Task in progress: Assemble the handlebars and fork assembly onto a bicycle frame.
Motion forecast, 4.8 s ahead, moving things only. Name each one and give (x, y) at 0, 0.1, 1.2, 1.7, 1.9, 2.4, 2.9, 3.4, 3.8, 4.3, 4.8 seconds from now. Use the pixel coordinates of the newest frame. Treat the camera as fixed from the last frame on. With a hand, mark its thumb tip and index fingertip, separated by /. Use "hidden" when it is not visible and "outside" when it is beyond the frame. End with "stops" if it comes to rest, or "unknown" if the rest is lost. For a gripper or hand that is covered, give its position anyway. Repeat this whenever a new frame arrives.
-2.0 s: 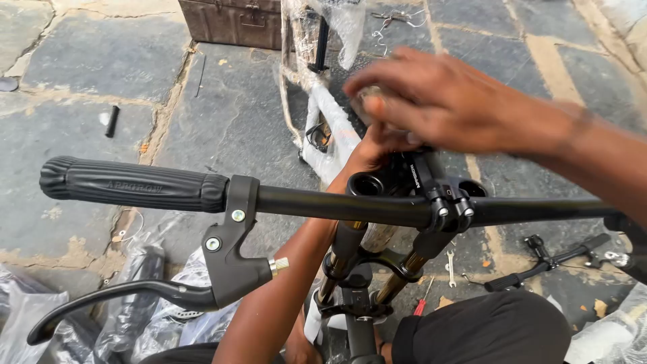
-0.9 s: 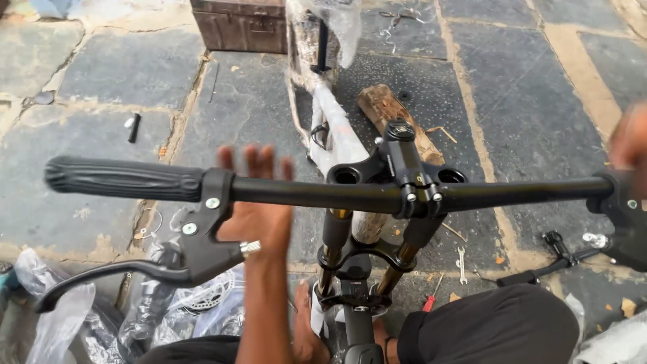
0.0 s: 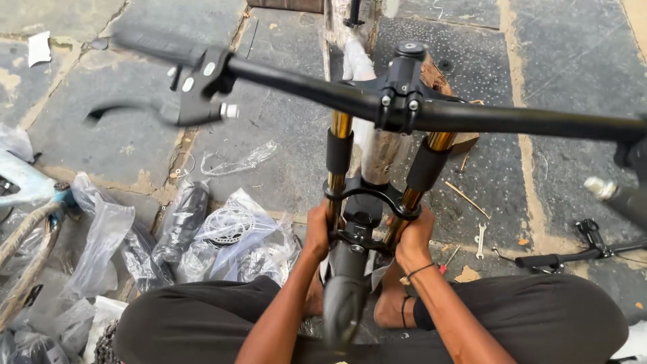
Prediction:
bicycle frame with black handlebar and fork: (400, 101) (405, 93) (412, 96) (413, 168) (403, 123) (399, 101) (384, 72) (401, 88) (411, 98) (385, 201) (386, 77)
left hand: (329, 196)/(340, 219) (323, 196)/(339, 219) (319, 197)/(332, 212) (102, 135)/(141, 118) (79, 130)/(88, 110) (248, 128)/(279, 133) (303, 162)/(329, 184) (302, 163)/(329, 184) (308, 163)/(332, 190) (279, 241)/(275, 224) unknown
right hand: (413, 201)/(401, 203) (412, 190)/(402, 193) (440, 197)/(430, 197) (478, 202)/(470, 190) unknown

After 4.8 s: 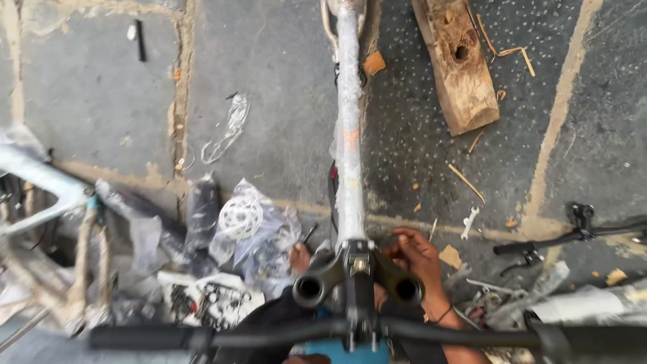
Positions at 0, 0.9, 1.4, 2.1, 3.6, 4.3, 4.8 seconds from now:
bicycle frame with black handlebar and fork: (359, 293) (436, 252) (425, 238) (431, 246) (423, 233) (416, 233) (416, 231)
small metal hex key: hidden hidden hidden hidden (432, 196) (418, 190) (430, 214)
right hand: (401, 242)/(394, 237) (584, 214)/(586, 215) (593, 188)/(599, 200) (608, 207)/(616, 225) (445, 204)/(437, 192) (456, 179)/(423, 179) (447, 260)/(434, 218)

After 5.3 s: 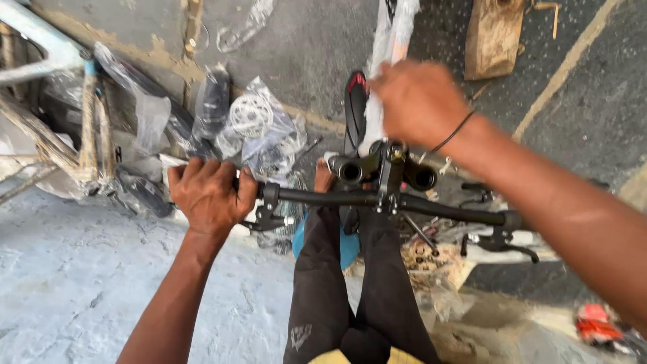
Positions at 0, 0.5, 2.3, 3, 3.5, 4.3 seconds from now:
bicycle frame with black handlebar and fork: (391, 179) (399, 181) hidden hidden (403, 188) (435, 180)
small metal hex key: (434, 167) (461, 170) hidden hidden hidden hidden
right hand: (385, 120)/(375, 100) (477, 161)/(484, 169) (548, 174)/(556, 176) (553, 174)/(551, 175) unknown

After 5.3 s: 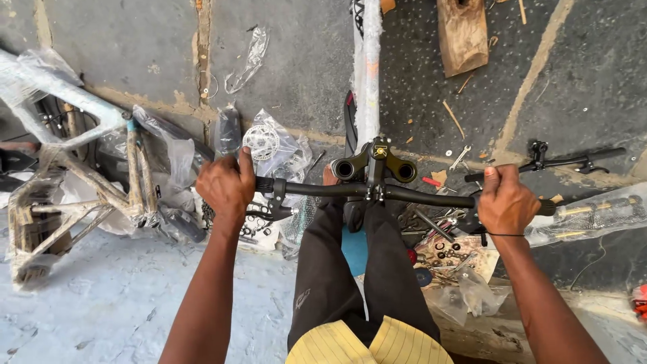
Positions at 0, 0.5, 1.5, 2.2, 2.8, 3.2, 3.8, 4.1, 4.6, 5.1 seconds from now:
left hand: (244, 147)/(239, 167) (250, 163)/(238, 170) (352, 182)/(359, 172) (354, 178)/(363, 170) (356, 176)/(365, 168) (360, 174)/(368, 165) (363, 173)/(370, 164) stops
right hand: (489, 168)/(496, 176) (490, 170)/(496, 169) (474, 170)/(480, 172) (474, 170)/(481, 175) (393, 148)/(386, 139) (414, 157)/(380, 136) (409, 137)/(376, 132) (414, 153)/(389, 136) (400, 148)/(387, 135) (380, 149)/(385, 151)

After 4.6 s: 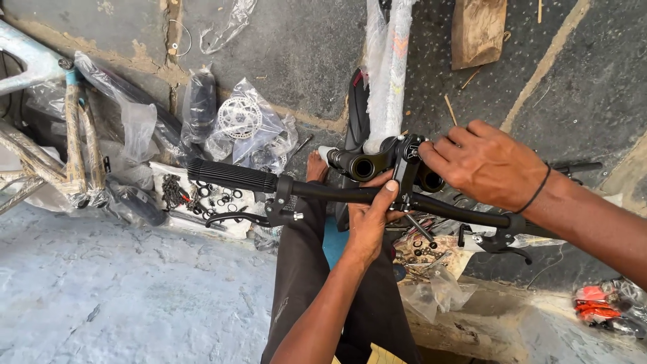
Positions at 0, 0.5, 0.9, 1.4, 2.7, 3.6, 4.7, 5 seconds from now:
bicycle frame with black handlebar and fork: (404, 176) (406, 173) (408, 173) (406, 171) (407, 168) (409, 166) stops
small metal hex key: hidden hidden hidden hidden (445, 95) (431, 146) hidden hidden
left hand: (393, 183)/(397, 170) (393, 182)/(396, 170) (394, 181)/(398, 168) (393, 179)/(399, 165) (394, 177)/(400, 162) (396, 176)/(401, 160) stops
right hand: (445, 160)/(429, 142) (421, 159)/(423, 160) (452, 159)/(430, 141) (425, 167)/(431, 161) (473, 146)/(440, 130) (474, 153)/(438, 133) (463, 121)/(443, 114) (476, 125)/(448, 126)

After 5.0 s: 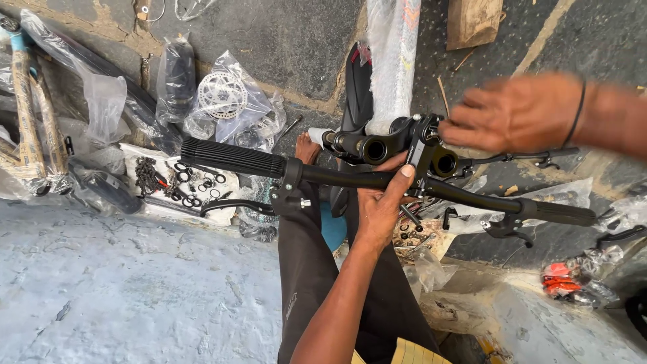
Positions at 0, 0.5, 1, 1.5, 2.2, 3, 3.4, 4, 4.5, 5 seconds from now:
bicycle frame with black handlebar and fork: (421, 159) (423, 154) (422, 150) (418, 149) (424, 147) (424, 145) (425, 147) (409, 147) (419, 137) (419, 135)
small metal hex key: hidden (458, 130) (469, 74) (465, 93) (457, 123) (454, 124) (452, 125) hidden hidden hidden
left hand: (409, 167)/(411, 151) (410, 164)/(412, 149) (411, 162)/(413, 148) (407, 161)/(409, 146) (412, 160)/(415, 145) (414, 159)/(415, 142) (413, 163)/(414, 146) (391, 177)/(388, 175) (259, 66)/(238, 95) (253, 63)/(237, 95)
right hand: (486, 120)/(458, 121) (466, 140)/(468, 140) (489, 129)/(459, 113) (482, 107)/(448, 109) (470, 130)/(468, 130) (490, 116)/(466, 106) (454, 130)/(463, 140) (513, 133)/(514, 145) (505, 145)/(506, 151) (509, 141)/(510, 152)

